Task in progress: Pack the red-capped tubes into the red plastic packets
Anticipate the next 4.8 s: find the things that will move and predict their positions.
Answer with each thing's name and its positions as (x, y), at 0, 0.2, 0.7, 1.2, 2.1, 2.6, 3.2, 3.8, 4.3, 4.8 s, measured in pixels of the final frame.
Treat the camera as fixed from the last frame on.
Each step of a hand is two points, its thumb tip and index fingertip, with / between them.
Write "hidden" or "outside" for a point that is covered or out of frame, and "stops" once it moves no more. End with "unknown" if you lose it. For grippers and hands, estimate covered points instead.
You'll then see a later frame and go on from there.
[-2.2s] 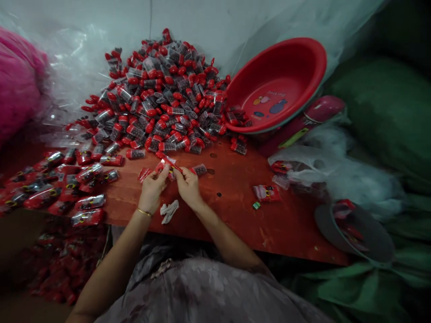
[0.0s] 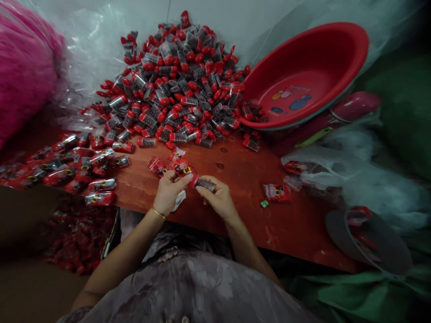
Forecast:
red printed plastic packet: (184, 171) (184, 171) (184, 169) (160, 158) (156, 165) (135, 150) stops
red-capped clear tube: (203, 183) (203, 182) (196, 176) (166, 163) hidden hidden hidden hidden hidden hidden
left hand: (195, 175)/(188, 171) (196, 175)/(190, 174) (194, 170)/(194, 171) (171, 161)/(171, 162) (155, 161)/(159, 169) (172, 157)/(169, 155) (177, 157)/(174, 151) (184, 166)/(181, 167) (182, 166)/(178, 166) (175, 159)/(173, 163)
right hand: (196, 188)/(196, 182) (196, 185)/(196, 180) (193, 181)/(194, 179) (162, 174)/(171, 165) (167, 171)/(170, 162) (196, 161)/(199, 157) (179, 153)/(181, 152) (186, 163)/(183, 160) (184, 168)/(181, 172) (205, 168)/(206, 160)

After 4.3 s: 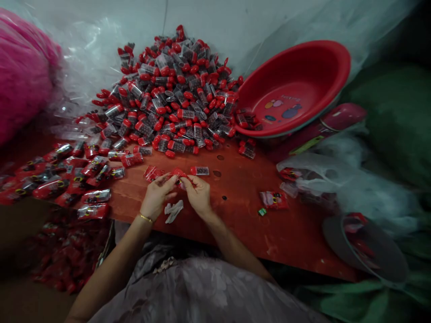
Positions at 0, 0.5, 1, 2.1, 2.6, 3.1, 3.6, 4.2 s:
red printed plastic packet: (176, 177) (173, 175) (174, 178) (174, 175) (176, 173) (177, 175) (173, 173) (202, 182)
red-capped clear tube: (200, 170) (200, 171) (201, 183) (184, 190) (184, 189) (184, 192) (183, 189) hidden
left hand: (179, 177)/(175, 176) (172, 169)/(170, 173) (173, 170)/(171, 176) (181, 174)/(181, 180) (184, 178)/(185, 181) (186, 183)/(191, 187) (184, 184)/(188, 187) (202, 193)/(204, 184)
right hand: (182, 178)/(178, 182) (202, 176)/(203, 168) (210, 182)/(203, 183) (196, 193)/(189, 193) (191, 197)/(188, 190) (191, 192)/(183, 199) (192, 193)/(185, 189) (202, 193)/(200, 191)

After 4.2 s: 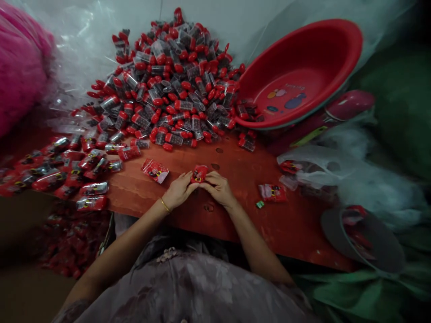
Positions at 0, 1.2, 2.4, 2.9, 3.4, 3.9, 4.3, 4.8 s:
red printed plastic packet: (199, 175) (199, 178) (111, 164) (118, 179) stops
handful of red-capped tubes: hidden hidden (166, 133) (194, 159) (203, 159) stops
red printed plastic packet: hidden hidden hidden hidden hidden (148, 166) (156, 164) (164, 170)
left hand: (199, 186)/(201, 178) (195, 183)/(196, 174) (107, 164)/(122, 162) (162, 176)/(159, 166) (157, 171)/(158, 166) (147, 168)/(141, 158) (153, 161)/(156, 162) (163, 167)/(164, 171)
right hand: (198, 185)/(197, 184) (196, 182)/(196, 182) (163, 137)/(164, 123) (186, 159)/(184, 144) (167, 174)/(166, 165) (156, 171)/(152, 167) (159, 167)/(164, 155) (170, 168)/(171, 181)

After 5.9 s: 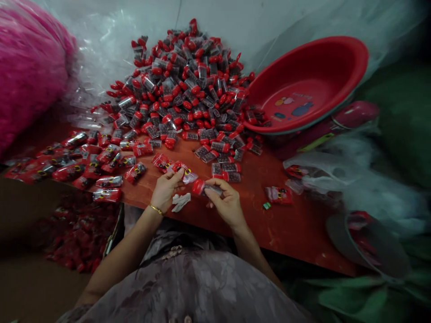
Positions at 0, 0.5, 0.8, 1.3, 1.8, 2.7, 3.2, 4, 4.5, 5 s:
red printed plastic packet: (185, 174) (186, 174) (186, 171) (184, 168) (186, 166) (195, 168) (192, 165) (201, 178) (201, 176) hidden
red-capped clear tube: (207, 188) (204, 187) (205, 183) (200, 182) (196, 180) (200, 185) (202, 179) hidden hidden hidden
left hand: (186, 169)/(183, 173) (192, 173)/(188, 175) (197, 176)/(191, 175) (193, 169)/(193, 174) (195, 173)/(199, 178) (210, 177)/(208, 180) (201, 175)/(202, 183) (197, 185)/(200, 181) (194, 183)/(194, 182) (136, 153)/(134, 147)
right hand: (206, 189)/(205, 185) (202, 186)/(202, 184) (200, 182)/(201, 180) (197, 183)/(197, 180) (199, 184)/(194, 186) (203, 185)/(199, 186) (202, 181)/(199, 179) (200, 183)/(198, 181) (199, 184)/(200, 176) (196, 179)/(194, 174)

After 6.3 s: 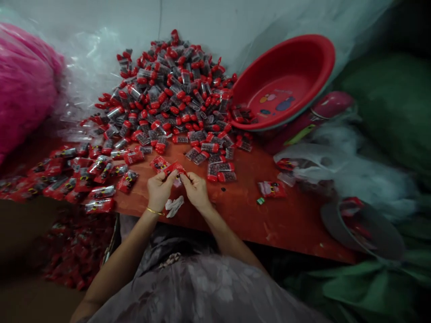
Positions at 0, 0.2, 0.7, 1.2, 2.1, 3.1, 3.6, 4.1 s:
red printed plastic packet: (176, 172) (182, 175) (180, 175) (183, 179) (183, 175) (177, 173) (158, 176) hidden
red-capped clear tube: (212, 172) (212, 172) (211, 177) (206, 197) (199, 190) (186, 184) hidden hidden
red-capped clear tube: (227, 177) (227, 177) (227, 177) (227, 177) (227, 177) (227, 177) (227, 177) (214, 175)
left hand: (178, 172)/(178, 177) (186, 172)/(185, 176) (180, 168)/(180, 171) (183, 172)/(182, 180) (195, 183)/(189, 180) (187, 178)/(187, 183) (167, 176)/(171, 181) (161, 166)/(158, 160)
right hand: (182, 174)/(183, 185) (188, 176)/(186, 185) (214, 176)/(206, 170) (207, 195)/(203, 198) (199, 187)/(196, 191) (190, 182)/(186, 187) (170, 180)/(177, 185) (212, 179)/(216, 170)

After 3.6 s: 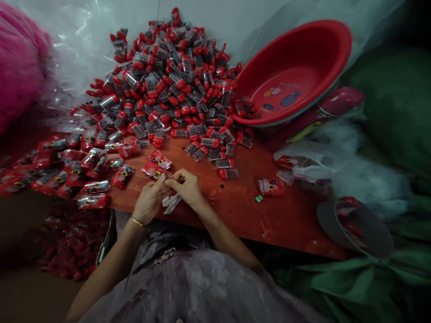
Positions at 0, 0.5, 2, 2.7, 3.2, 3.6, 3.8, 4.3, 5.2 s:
red printed plastic packet: hidden hidden (175, 171) (174, 172) (183, 182) (178, 175) (179, 174) (176, 174) hidden
red-capped clear tube: (228, 173) (212, 171) (199, 168) (202, 178) (204, 192) (198, 187) (196, 187) (189, 183) hidden
left hand: (164, 172)/(169, 177) (158, 161)/(155, 154) (179, 172)/(179, 174) (175, 169)/(171, 175) (185, 177)/(182, 182) (191, 182)/(187, 182) (190, 178)/(188, 182) (188, 180)/(188, 185) (167, 165)/(163, 157)
right hand: (167, 177)/(175, 181) (210, 175)/(215, 165) (182, 173)/(180, 183) (199, 180)/(201, 179) (198, 191)/(200, 192) (194, 187)/(195, 187) (190, 186)/(190, 185) (187, 187)/(187, 186) (191, 169)/(194, 163)

